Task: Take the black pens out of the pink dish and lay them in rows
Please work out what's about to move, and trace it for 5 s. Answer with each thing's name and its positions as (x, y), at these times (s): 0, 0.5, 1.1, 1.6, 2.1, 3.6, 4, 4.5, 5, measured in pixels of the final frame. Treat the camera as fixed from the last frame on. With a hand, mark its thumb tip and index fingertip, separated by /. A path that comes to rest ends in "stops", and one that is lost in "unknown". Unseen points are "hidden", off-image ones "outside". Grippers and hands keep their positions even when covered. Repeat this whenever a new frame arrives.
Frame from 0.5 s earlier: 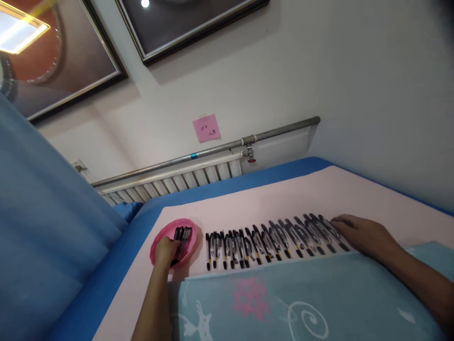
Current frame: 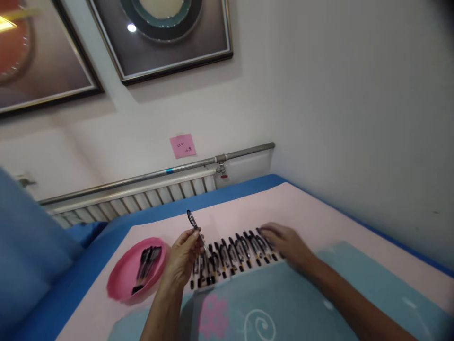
black pen with clear barrel: (198, 233) (227, 237) (235, 247) (231, 244) (233, 245) (275, 216) (292, 237) (291, 239) (289, 235)
thin pen refill: hidden hidden hidden hidden hidden (205, 236) (216, 240) (228, 244) (250, 247)
black pen cap: hidden hidden (211, 247) (209, 247) (209, 246) (189, 247) (198, 248) (208, 251) (230, 257)
left hand: (200, 232)/(199, 230) (209, 217)/(210, 216) (217, 229)/(219, 226) (214, 228)/(214, 227) (213, 228)/(214, 227) (191, 234)/(191, 232) (203, 235)/(202, 234) (213, 237)/(213, 235) (235, 240)/(233, 240)
right hand: (263, 231)/(260, 235) (241, 250)/(243, 255) (242, 253)/(240, 261) (236, 253)/(238, 254) (237, 243)/(236, 255) (281, 218)/(278, 222) (292, 233)/(290, 236) (293, 237)/(291, 239) (264, 255)/(260, 260)

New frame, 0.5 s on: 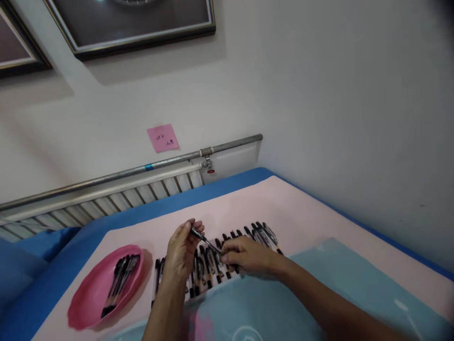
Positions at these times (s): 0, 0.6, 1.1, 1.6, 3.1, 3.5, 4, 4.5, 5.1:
black pen with clear barrel: (210, 244) (219, 256) (214, 253) (216, 254) (262, 215) (279, 235) stops
thin pen refill: hidden hidden hidden hidden (185, 244) (198, 248) (211, 253) (236, 257) (273, 225)
black pen cap: hidden (191, 258) (189, 258) (189, 257) (168, 256) (178, 257) (190, 259) (213, 266) (204, 266)
left hand: (189, 222)/(191, 219) (198, 235)/(201, 230) (195, 235)/(196, 232) (194, 235)/(195, 233) (171, 240)/(170, 238) (184, 241)/(183, 240) (195, 243)/(195, 241) (220, 246)/(217, 245) (212, 246)/(208, 243)
right hand: (226, 260)/(227, 265) (227, 263)/(225, 272) (219, 264)/(222, 264) (221, 251)/(220, 265) (269, 217)/(266, 221) (280, 231)/(277, 233) (281, 235)/(279, 237) (251, 262)/(246, 267) (284, 234)/(278, 233)

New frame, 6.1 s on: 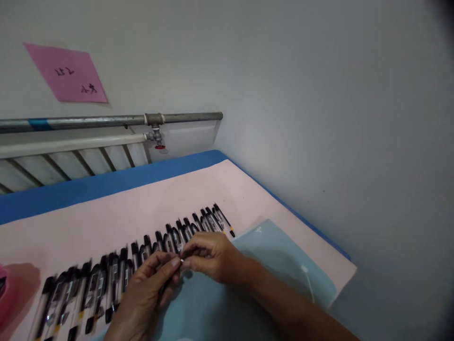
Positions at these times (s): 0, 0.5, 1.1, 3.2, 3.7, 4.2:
black pen cap: (143, 282) (158, 283) (160, 284) hidden hidden hidden
left hand: (180, 258)/(175, 260) (174, 254)/(175, 253) (170, 259)/(170, 249) outside unknown
right hand: (183, 266)/(180, 259) (232, 214)/(226, 215) (229, 213)/(227, 217) unknown

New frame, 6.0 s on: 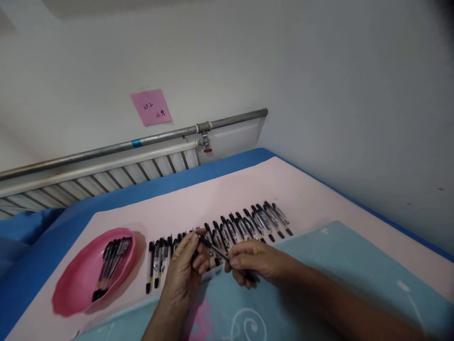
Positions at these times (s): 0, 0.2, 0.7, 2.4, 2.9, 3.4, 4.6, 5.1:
black pen with clear barrel: (226, 258) (225, 256) (225, 256) (286, 208) (289, 216) stops
thin pen refill: hidden hidden hidden hidden hidden (214, 254) (291, 217) hidden
black pen cap: hidden hidden hidden hidden hidden (188, 263) (203, 273) (209, 273)
right hand: (230, 260)/(228, 267) (230, 260)/(227, 260) (230, 261)/(229, 262) (292, 209)/(288, 206) (289, 212)/(286, 212) (284, 208)/(278, 210) (294, 214)/(290, 217) (281, 206)/(275, 207)

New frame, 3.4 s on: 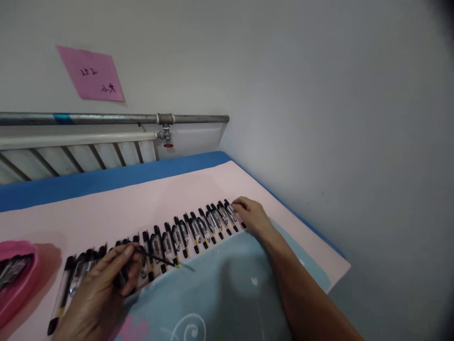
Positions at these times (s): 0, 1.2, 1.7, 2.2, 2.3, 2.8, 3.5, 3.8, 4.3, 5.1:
thin pen refill: (159, 259) (238, 214) hidden hidden hidden hidden hidden hidden hidden hidden
black pen cap: (122, 276) (143, 283) (151, 281) (165, 283) (163, 282) (172, 281) (177, 252) (181, 254) (189, 255) (238, 205)
left hand: (137, 250)/(134, 246) (155, 262)/(158, 246) (159, 261)/(164, 242) (170, 261)/(173, 244) (172, 259)/(176, 243) (178, 256)/(180, 241) (180, 229)/(186, 225) (183, 231)/(189, 227) (185, 232)/(194, 227) (188, 230)/(196, 226)
right hand: (234, 206)/(229, 208) (241, 212)/(237, 214) (231, 204)/(226, 205) (181, 267)/(177, 268) (189, 256)/(181, 255) unknown

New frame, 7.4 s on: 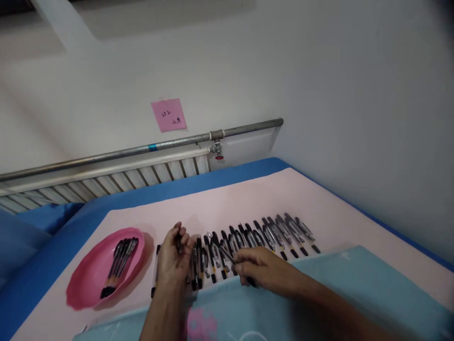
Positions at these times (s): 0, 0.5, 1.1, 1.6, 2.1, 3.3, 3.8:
black pen with clear barrel: (233, 260) (233, 264) (231, 254) (232, 255) (228, 253) (321, 225) (314, 229)
black pen cap: (178, 241) hidden hidden (200, 255) (199, 253) hidden hidden
left hand: (184, 225)/(182, 225) (211, 233)/(215, 231) (206, 231)/(210, 228) stops
right hand: (237, 268)/(239, 276) (238, 267)/(233, 279) (234, 266)/(236, 265) (236, 253)/(234, 264) (234, 262)/(236, 262) (323, 227)/(317, 224) (318, 230)/(313, 230)

